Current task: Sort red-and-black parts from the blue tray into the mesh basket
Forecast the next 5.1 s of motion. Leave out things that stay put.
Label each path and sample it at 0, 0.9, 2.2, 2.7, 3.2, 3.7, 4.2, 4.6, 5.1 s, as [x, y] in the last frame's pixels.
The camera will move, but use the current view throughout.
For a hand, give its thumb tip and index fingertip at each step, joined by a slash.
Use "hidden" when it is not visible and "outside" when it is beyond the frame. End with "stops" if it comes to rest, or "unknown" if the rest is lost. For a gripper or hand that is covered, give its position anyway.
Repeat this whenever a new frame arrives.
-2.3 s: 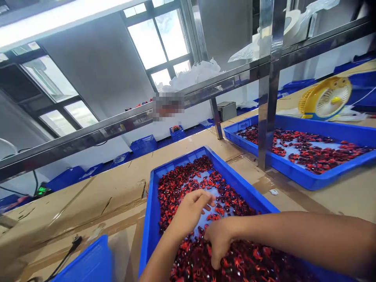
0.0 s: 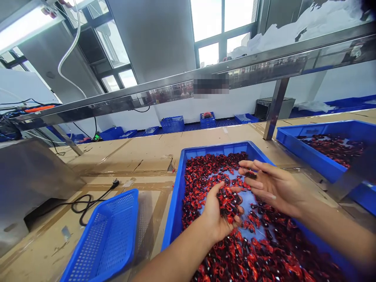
handful of red-and-black parts: [229, 204] [229, 204] [229, 205] [225, 200] [229, 207] [229, 209] [226, 206] [224, 203] [221, 200]
small bunch of red-and-black parts: [251, 175] [250, 180] hidden hidden hidden hidden hidden [252, 193] [253, 189]
left hand: [223, 183]/[237, 188] [223, 182]/[237, 190] [228, 180]/[236, 195] [223, 179]/[233, 189] [224, 181]/[235, 193] [228, 188]/[233, 194] [224, 186]/[232, 193] [225, 184]/[230, 190] [220, 179]/[229, 183]

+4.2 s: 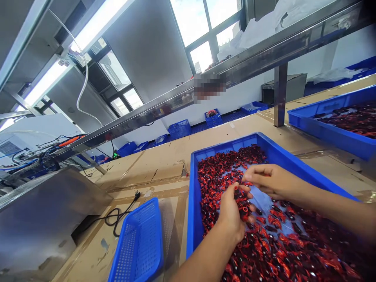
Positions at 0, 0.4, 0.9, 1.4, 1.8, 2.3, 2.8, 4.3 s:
handful of red-and-black parts: [243, 204] [239, 200] [236, 198] [243, 205] [238, 201] [239, 197] [239, 200] [246, 206]
small bunch of red-and-black parts: hidden [267, 187] [268, 182] [265, 188] [268, 186] [268, 181] hidden [276, 205]
left hand: [237, 183]/[246, 189] [237, 181]/[244, 186] [231, 177]/[241, 179] [240, 181]/[250, 191] [239, 180]/[248, 183] [245, 182]/[248, 174] [245, 177]/[244, 171] [240, 182]/[254, 193]
right hand: [244, 177]/[248, 183] [247, 190]/[240, 185] [255, 167]/[253, 180] [243, 192]/[237, 190] [243, 172]/[257, 184] [252, 164]/[254, 176] [242, 189]/[240, 184] [248, 207]/[246, 202]

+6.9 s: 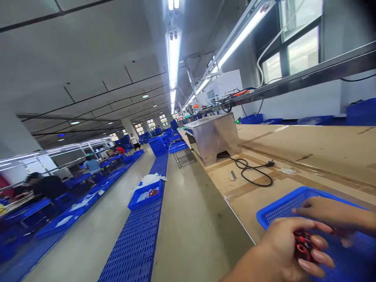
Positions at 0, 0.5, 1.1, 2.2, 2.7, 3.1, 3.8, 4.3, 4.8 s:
handful of red-and-black parts: [303, 246] outside hidden hidden hidden hidden hidden hidden hidden

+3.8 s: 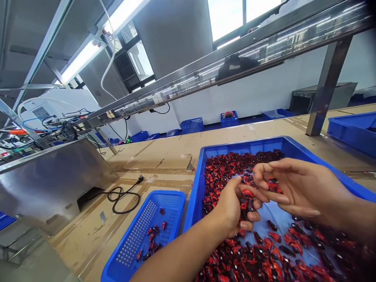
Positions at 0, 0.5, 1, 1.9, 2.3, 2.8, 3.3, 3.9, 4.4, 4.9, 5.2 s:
handful of red-and-black parts: [246, 204] [238, 199] [237, 197] [239, 206] [238, 199] [235, 198] [243, 197] [243, 208] [240, 198] [240, 198] [241, 194]
small bunch of red-and-black parts: [273, 186] [269, 190] [273, 189] [278, 190] [280, 190] [262, 207] [282, 174] [267, 197] [283, 174] [274, 184] [269, 189]
left hand: [240, 178]/[260, 198] [236, 181]/[247, 184] [242, 182]/[244, 185] [238, 182]/[237, 193] [233, 173]/[237, 190] [218, 170]/[238, 190] [248, 174]/[246, 184] [232, 169]/[262, 196] [247, 179]/[251, 177] [238, 164]/[254, 184] [237, 165]/[249, 180]
right hand: [264, 164]/[261, 184] [250, 191]/[246, 186] [254, 189]/[248, 183] [244, 212]/[234, 201] [259, 165]/[270, 191] [238, 211]/[236, 204] [268, 153]/[273, 171] [249, 198]/[235, 195] [270, 156]/[268, 166] unknown

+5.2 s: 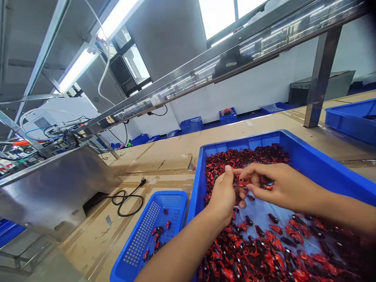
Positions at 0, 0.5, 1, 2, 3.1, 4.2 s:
handful of red-and-black parts: [239, 190] [235, 179] [235, 178] [234, 191] [236, 183] [239, 172]
small bunch of red-and-black parts: [266, 183] [273, 175] [274, 173] [266, 197] [270, 172] [270, 174]
left hand: [234, 162]/[247, 175] [242, 175]/[238, 158] [250, 172]/[243, 157] [219, 167]/[232, 170] [234, 173]/[239, 165] [243, 171]/[240, 153]
right hand: [248, 185]/[241, 181] [253, 176]/[249, 169] [253, 170]/[252, 167] [241, 181]/[234, 182] [247, 166]/[241, 165] [246, 171]/[238, 168]

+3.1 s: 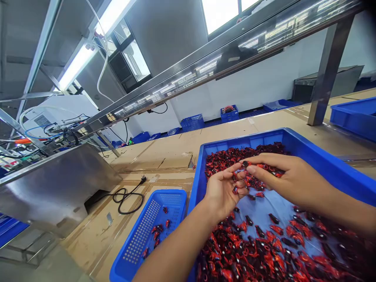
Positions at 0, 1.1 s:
handful of red-and-black parts: [236, 183] [240, 172]
left hand: [235, 173]/[240, 165] [244, 172]/[241, 153]

